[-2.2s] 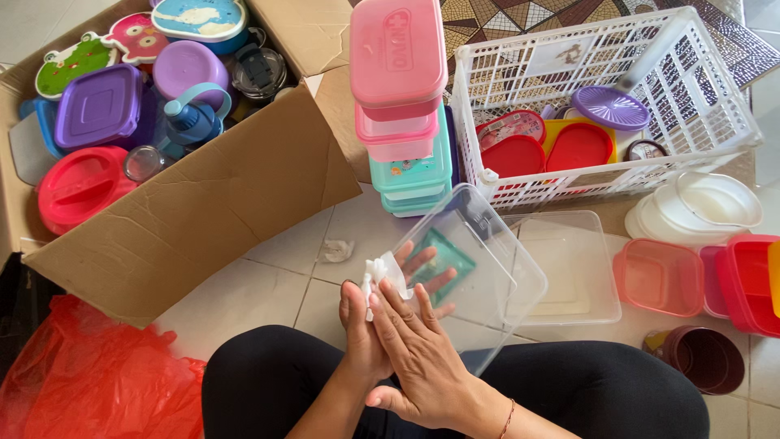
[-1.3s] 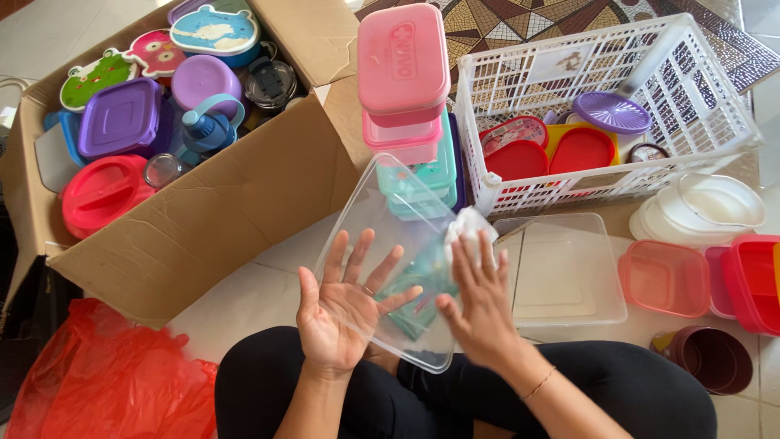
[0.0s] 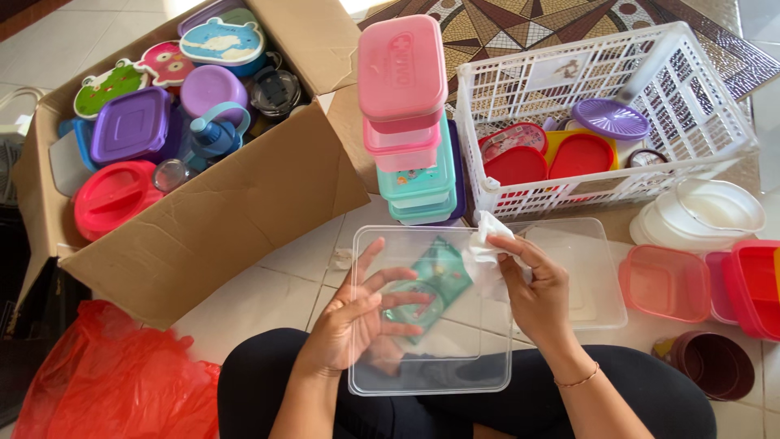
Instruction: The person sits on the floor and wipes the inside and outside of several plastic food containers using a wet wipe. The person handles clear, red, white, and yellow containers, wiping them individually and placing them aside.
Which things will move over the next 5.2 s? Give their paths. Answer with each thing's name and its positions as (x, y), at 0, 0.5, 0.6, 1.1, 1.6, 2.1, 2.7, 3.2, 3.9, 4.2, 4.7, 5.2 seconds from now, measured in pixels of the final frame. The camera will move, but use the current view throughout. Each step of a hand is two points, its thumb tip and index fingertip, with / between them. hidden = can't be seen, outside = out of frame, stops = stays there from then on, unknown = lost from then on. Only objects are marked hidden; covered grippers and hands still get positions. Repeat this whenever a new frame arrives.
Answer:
clear square plastic lid: (430, 310) (453, 319) (457, 319) (410, 271) (398, 266) (441, 302) (399, 266) (432, 290) (452, 296) (468, 304) (462, 314) (461, 317)
white wet wipe: (490, 244) (462, 251) (438, 254) (461, 251) (463, 258) (456, 235) (432, 264) (386, 318) (485, 307) (527, 263) (535, 213) (462, 248)
left hand: (373, 296)/(381, 243) (387, 285)/(418, 255) (383, 286)/(420, 259) (346, 274)/(358, 230) (312, 267)/(330, 226) (363, 275)/(392, 238) (317, 257)/(338, 220) (344, 261)/(371, 233) (361, 259)/(384, 253) (365, 273)/(390, 241) (350, 269)/(386, 255) (357, 271)/(394, 250)
right hand: (503, 254)/(493, 239) (407, 323)/(427, 251) (392, 344)/(399, 263) (415, 314)/(450, 260) (419, 332)/(454, 265) (412, 320)/(430, 240) (391, 375)/(415, 284) (395, 404)/(376, 346) (507, 319)/(504, 293) (540, 255)/(532, 249) (488, 272)/(512, 229) (468, 275)/(459, 252)

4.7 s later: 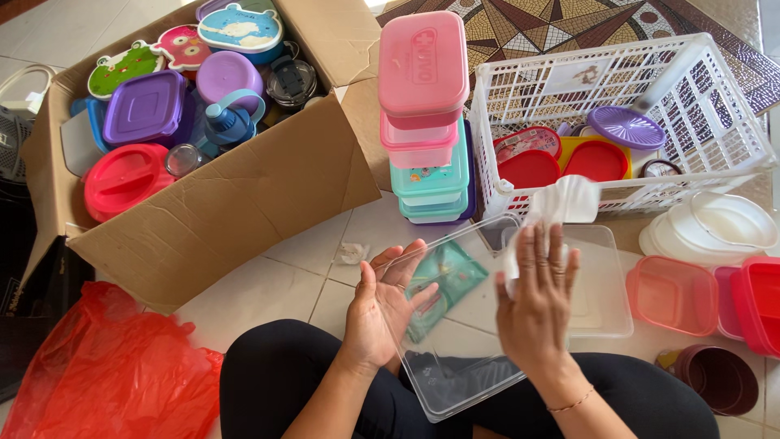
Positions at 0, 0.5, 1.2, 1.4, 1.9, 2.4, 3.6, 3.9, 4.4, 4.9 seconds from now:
clear square plastic lid: (475, 315) (474, 318) (429, 286) (418, 277) (445, 306) (459, 314) (395, 263) (367, 257) (376, 272) (408, 278)
white wet wipe: (555, 217) (477, 248) (395, 306) (456, 252) (469, 253) (446, 250) (424, 282) (441, 284) (425, 288) (425, 288)
left hand: (363, 263)/(400, 251) (371, 265)/(408, 247) (320, 250)/(358, 231) (305, 248)/(341, 229) (351, 260)/(390, 250) (369, 265)/(408, 257) (335, 293)/(363, 258) (241, 280)/(273, 246) (249, 287)/(284, 256) (285, 280)/(320, 252)
right hand: (501, 274)/(530, 232) (481, 276)/(474, 252) (374, 422)/(381, 334) (412, 348)/(434, 272) (426, 310)/(459, 241) (425, 313)/(444, 247) (431, 305)/(422, 280) (452, 277)/(447, 266) (487, 253)/(470, 250) (554, 242)/(526, 242)

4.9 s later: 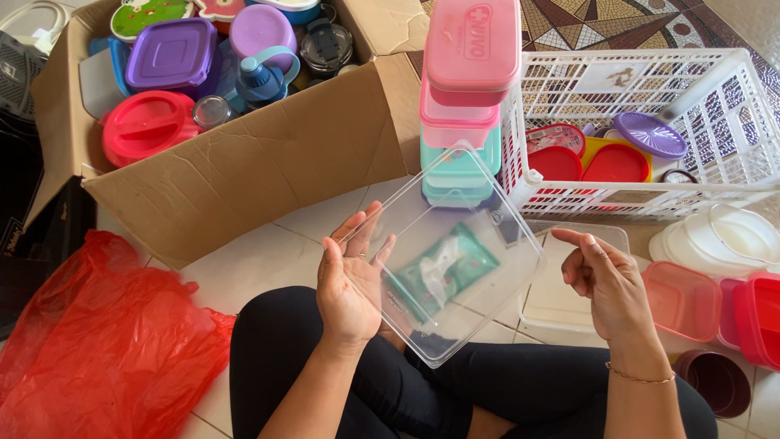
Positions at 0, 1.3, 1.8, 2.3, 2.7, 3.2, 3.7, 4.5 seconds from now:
clear square plastic lid: (448, 252) (573, 274) (570, 273) (567, 271) (576, 279) (633, 251) (550, 267) (511, 300)
clear square plastic container: (570, 278) (570, 278) (570, 278) (569, 272) (579, 280) (647, 264) (562, 285) (504, 314)
left hand: (322, 240)/(359, 216) (515, 282)/(502, 267) (515, 283)/(509, 279) (516, 282)/(510, 282) (520, 287)/(515, 289) (487, 284)/(492, 234) (402, 286)/(415, 239) (403, 281)/(439, 268)
right hand: (588, 236)/(555, 234) (629, 280)/(625, 272) (624, 287)/(629, 277) (618, 285)/(625, 282) (638, 287)/(636, 286) (741, 299)/(677, 256) (641, 337)/(620, 284) (648, 317)/(559, 288)

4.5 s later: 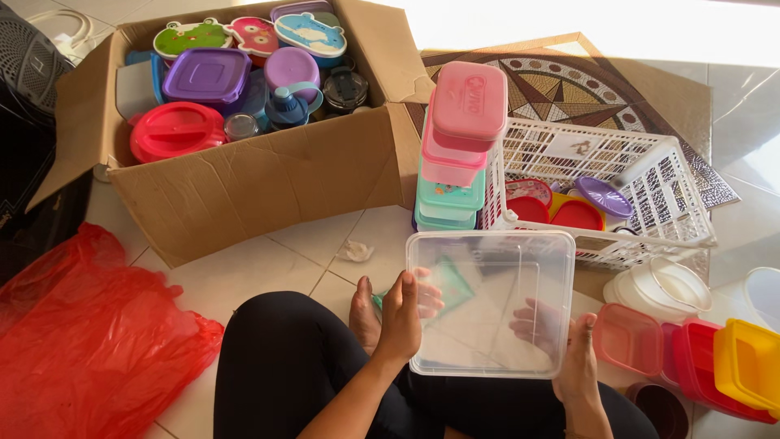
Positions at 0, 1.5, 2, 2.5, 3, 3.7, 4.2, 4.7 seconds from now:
clear square plastic lid: (490, 304) (503, 334) (507, 338) (505, 343) (503, 347) (572, 347) (599, 366) (595, 377)
clear square plastic container: (487, 306) (508, 323) (511, 326) (510, 332) (508, 336) (580, 332) (620, 350) (617, 364)
left hand: (405, 277)/(431, 275) (441, 297)/(454, 292) (440, 301)/(455, 295) (437, 304)/(453, 298) (428, 305)/(449, 305) (618, 368)/(627, 328) (614, 384)/(604, 363) (626, 406)/(604, 350)
right hand: (596, 319)/(528, 303) (605, 312)/(566, 281) (602, 310)/(586, 299) (595, 309)/(579, 304) (592, 311)/(584, 310) (636, 374)/(628, 344) (616, 386)/(626, 368) (624, 408)/(623, 397)

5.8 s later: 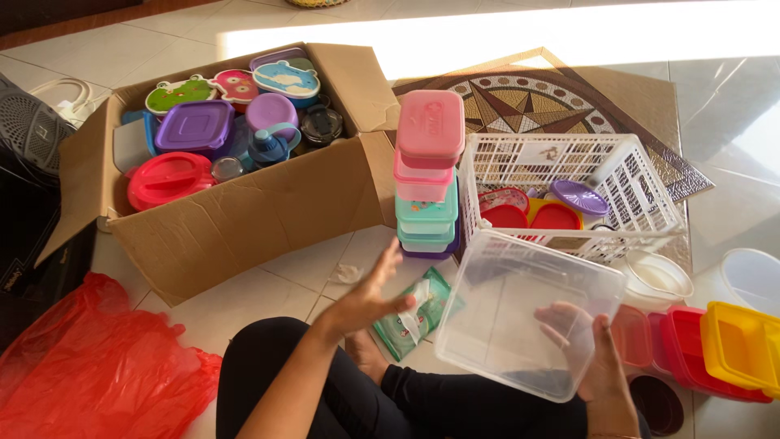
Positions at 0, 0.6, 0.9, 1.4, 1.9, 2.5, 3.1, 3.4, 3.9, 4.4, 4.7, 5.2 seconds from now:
clear square plastic lid: (529, 315) (380, 268) (371, 273) (371, 274) (382, 278) (403, 277) (443, 241) (425, 225) (430, 222) (436, 219) stops
clear square plastic container: (524, 315) (380, 274) (372, 277) (371, 279) (381, 281) (402, 282) (443, 248) (426, 238) (431, 231) (436, 224) stops
white plastic basket with lids: (565, 198) (565, 198) (581, 190) (579, 174) stops
stack of pink, teal and purple containers: (427, 174) (427, 174) (427, 174) (427, 174) (423, 166) (430, 154) (459, 124) (465, 142) (446, 154) (451, 142) (436, 143) (434, 142)
left hand: (409, 303)/(394, 242) (335, 243)/(346, 259) (337, 244)/(340, 264) (337, 245)/(340, 263) (344, 245)/(347, 264) (369, 253)/(368, 272) (408, 229)/(409, 244) (414, 209)/(412, 226) (413, 192)/(422, 200) (391, 161)/(402, 156) (375, 145)/(388, 143) (369, 129)/(383, 131)
right hand: (603, 318)/(552, 306) (485, 238)/(505, 213) (513, 223)/(528, 216) (467, 240)/(468, 247) (450, 236)/(447, 230) (464, 219)/(462, 218) (492, 206)/(486, 206) (492, 228)/(489, 227) (472, 234)/(469, 231) (440, 242)/(455, 233) (410, 239)/(431, 234) (406, 245)/(416, 242)

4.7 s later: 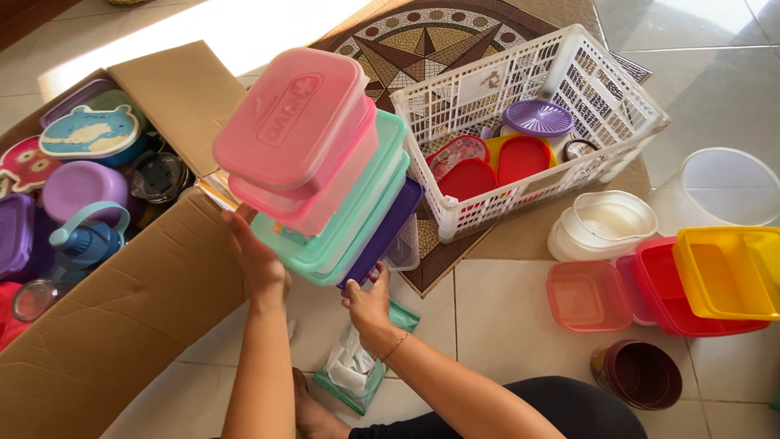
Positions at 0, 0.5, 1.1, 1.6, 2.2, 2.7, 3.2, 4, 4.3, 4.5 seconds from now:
stack of pink, teal and purple containers: (319, 177) (326, 167) (336, 167) (355, 154) (354, 149) (341, 149) (325, 158) stops
left hand: (232, 215)/(261, 193) (225, 184)/(257, 169) (272, 238)/(293, 223) (274, 200)/(303, 191) (279, 221)/(299, 212) (285, 249)/(288, 240) (434, 298)/(429, 249) (425, 340)/(458, 317) (384, 368)/(416, 363) (372, 353)/(397, 349)
right hand: (349, 284)/(375, 263) (348, 290)/(363, 275) (422, 215)/(427, 202) (411, 243)/(432, 235) (421, 223)/(422, 224) (421, 219)/(424, 215) (446, 228)/(403, 247) (504, 309)/(536, 285) (625, 280)/(640, 276) (618, 280)/(631, 277)

